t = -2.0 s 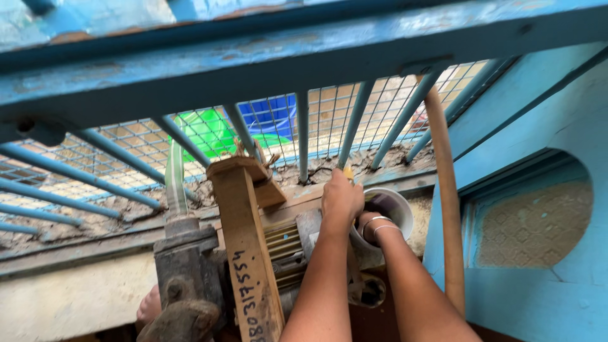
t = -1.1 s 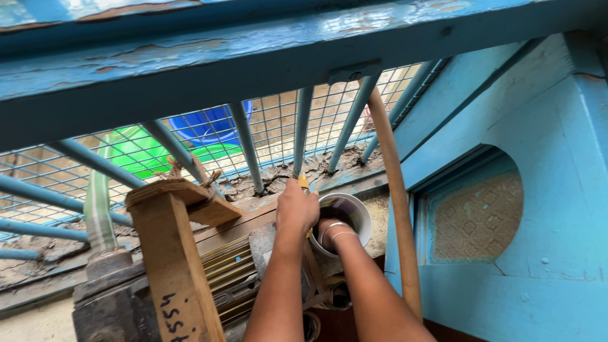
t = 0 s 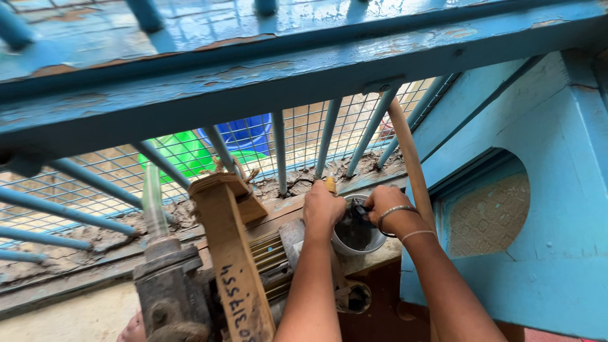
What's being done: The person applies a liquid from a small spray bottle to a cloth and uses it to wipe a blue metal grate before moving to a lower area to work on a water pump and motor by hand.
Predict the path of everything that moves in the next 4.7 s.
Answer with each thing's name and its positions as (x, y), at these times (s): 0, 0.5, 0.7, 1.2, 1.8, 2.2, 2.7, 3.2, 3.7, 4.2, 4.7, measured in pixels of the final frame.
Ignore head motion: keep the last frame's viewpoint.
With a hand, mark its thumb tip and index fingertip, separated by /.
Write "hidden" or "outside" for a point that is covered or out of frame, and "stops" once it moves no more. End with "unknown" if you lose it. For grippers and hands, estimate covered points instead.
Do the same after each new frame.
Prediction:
small spray bottle of yellow liquid: (330, 187) (328, 189) (331, 184) (356, 139) outside outside outside outside stops
small black cloth: (357, 215) (358, 220) (359, 215) (351, 215) (347, 218) (347, 218) (350, 222) (353, 218) (358, 216) (360, 203) (358, 214)
left hand: (337, 198)/(326, 192) (340, 207)/(327, 202) (341, 190)/(332, 196) (397, 120)/(368, 121) outside outside outside (344, 186)/(330, 166) (370, 203)/(357, 214) (360, 206)/(354, 208) (353, 216)/(351, 212)
right hand: (372, 214)/(366, 207) (358, 209)/(370, 215) (362, 211)/(370, 198) (355, 219)/(355, 208) (354, 221)/(350, 213) (353, 220)/(350, 212) (358, 222)/(354, 212) (354, 218)/(357, 212) (360, 208)/(364, 206) (356, 214)/(359, 205) (358, 212)/(366, 203)

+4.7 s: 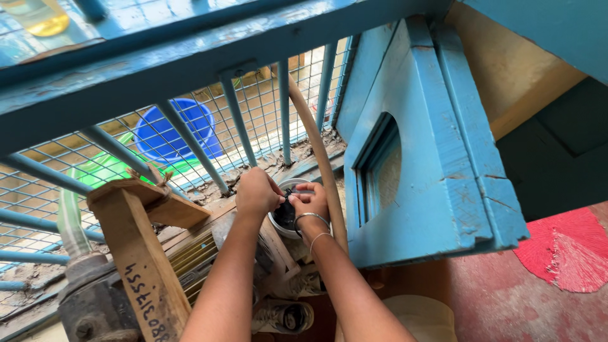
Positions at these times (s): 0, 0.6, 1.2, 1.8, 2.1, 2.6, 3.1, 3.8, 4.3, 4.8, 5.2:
small black cloth: (288, 197) (282, 188) (280, 195) (281, 194) (281, 188) (286, 185) (289, 185) (276, 192) (282, 205) (299, 192) (297, 211)
left hand: (282, 199)/(279, 196) (275, 186)/(270, 182) (257, 184)/(255, 173) (259, 183)/(257, 174) (274, 179)/(258, 156) (279, 172)/(274, 153) (283, 177)/(269, 164) (254, 174)/(246, 162) (252, 172)/(249, 164) (247, 174)/(245, 172) (249, 173)/(248, 171)
right hand: (290, 195)/(297, 186) (283, 202)/(286, 195) (301, 194)/(305, 194) (295, 189)/(300, 188) (294, 185)/(292, 184) (293, 187)/(291, 187) (297, 179)/(290, 189) (296, 189)/(295, 195) (292, 202)/(297, 197) (300, 211)/(303, 206) (299, 205)/(300, 196)

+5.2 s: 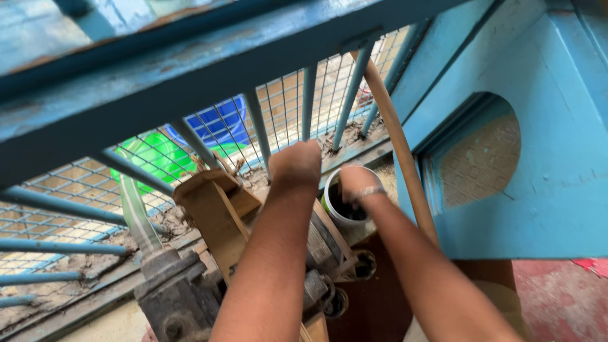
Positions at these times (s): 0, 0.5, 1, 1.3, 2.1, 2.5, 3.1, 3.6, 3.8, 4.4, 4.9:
small black cloth: (344, 201) (343, 191) (348, 193) (348, 191) (345, 184) (361, 184) (359, 177) (353, 189) (352, 186) (364, 184) (353, 187)
left hand: (311, 162)/(309, 160) (305, 169)/(301, 158) (304, 169)/(299, 154) (302, 171)/(298, 156) (298, 170)/(296, 157) (300, 167)/(300, 152) (301, 165)/(301, 151) (307, 165)/(299, 151) (304, 168)/(301, 153) (308, 169)/(300, 155) (301, 171)/(298, 159)
right hand: (347, 196)/(347, 186) (347, 206)/(347, 202) (347, 186)/(360, 174) (362, 192)/(347, 190) (348, 188)/(344, 180) (368, 148)/(365, 173) (372, 140)/(357, 172) (350, 174)/(336, 164) (349, 187)/(335, 172) (378, 154)/(367, 179) (363, 157)/(358, 177)

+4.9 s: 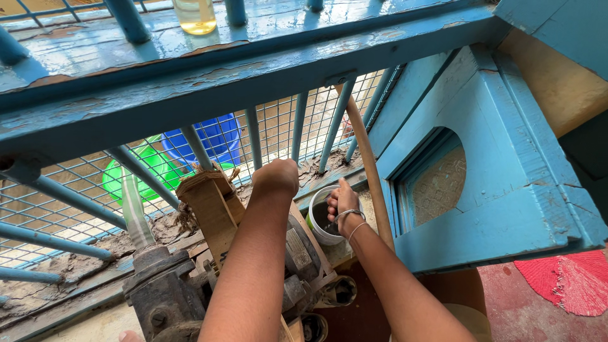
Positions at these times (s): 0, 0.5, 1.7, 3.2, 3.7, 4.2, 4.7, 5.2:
small black cloth: (335, 202) (331, 203) (335, 201) (357, 188) (359, 190) (334, 182) (331, 174) (327, 158)
left hand: (289, 185)/(286, 175) (301, 184)/(287, 175) (306, 181)/(289, 172) (308, 178)/(287, 173) (309, 178)/(289, 173) (302, 181)/(285, 178) (298, 180)/(300, 176) (228, 37)/(194, 10)
right hand: (344, 176)/(340, 194) (326, 204)/(322, 196) (331, 199)/(331, 188) (359, 175)/(345, 199) (363, 177)/(345, 199) (326, 188)/(332, 177) (314, 207)/(304, 192) (310, 158)/(316, 139)

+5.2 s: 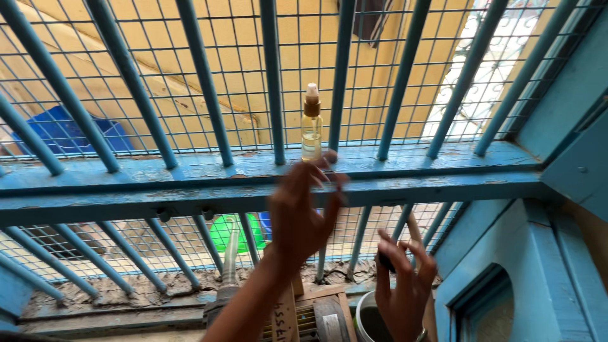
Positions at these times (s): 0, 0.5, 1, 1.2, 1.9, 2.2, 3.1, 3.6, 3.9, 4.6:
small spray bottle of yellow liquid: (312, 128) (312, 128) (306, 129) (297, 137) (322, 217) outside outside outside (8, 285) outside
small black cloth: (388, 259) (348, 145) (349, 160) (342, 158) (177, 180) (102, 191) (13, 221) outside outside outside
left hand: (340, 180)/(327, 166) (312, 136)/(275, 107) (313, 128)/(285, 115) (295, 140)/(262, 125) unknown
right hand: (374, 255)/(382, 242) (341, 154)/(345, 126) (339, 169)/(346, 146) (326, 165)/(338, 143) (201, 196)/(195, 175) (113, 197)/(84, 180) (26, 229)/outside outside outside outside

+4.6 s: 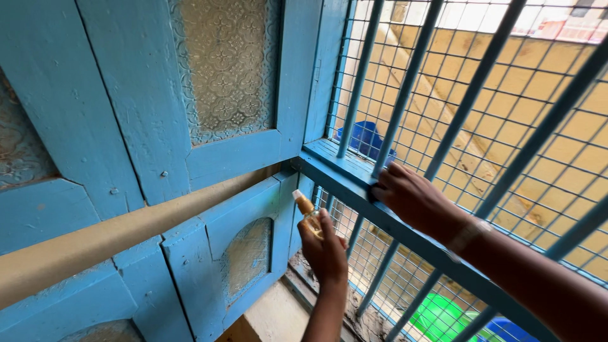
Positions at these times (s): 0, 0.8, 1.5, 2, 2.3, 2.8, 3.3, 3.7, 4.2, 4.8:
small spray bottle of yellow liquid: (312, 219) (346, 213) (397, 213) (419, 211) (445, 210) (519, 251) outside (596, 307) (603, 314) (607, 317)
small black cloth: (374, 193) (384, 196) (520, 267) (572, 297) outside outside outside outside outside outside
left hand: (321, 213)/(314, 212) (363, 211)/(352, 211) (417, 213)/(401, 214) (441, 210)/(424, 210) (468, 213)/(450, 212) (578, 256)/(547, 231) outside (603, 320)/outside outside outside
right hand: (384, 203)/(376, 195) (385, 203)/(392, 199) (529, 282)/(531, 279) (603, 318)/(595, 315) outside outside outside outside outside outside

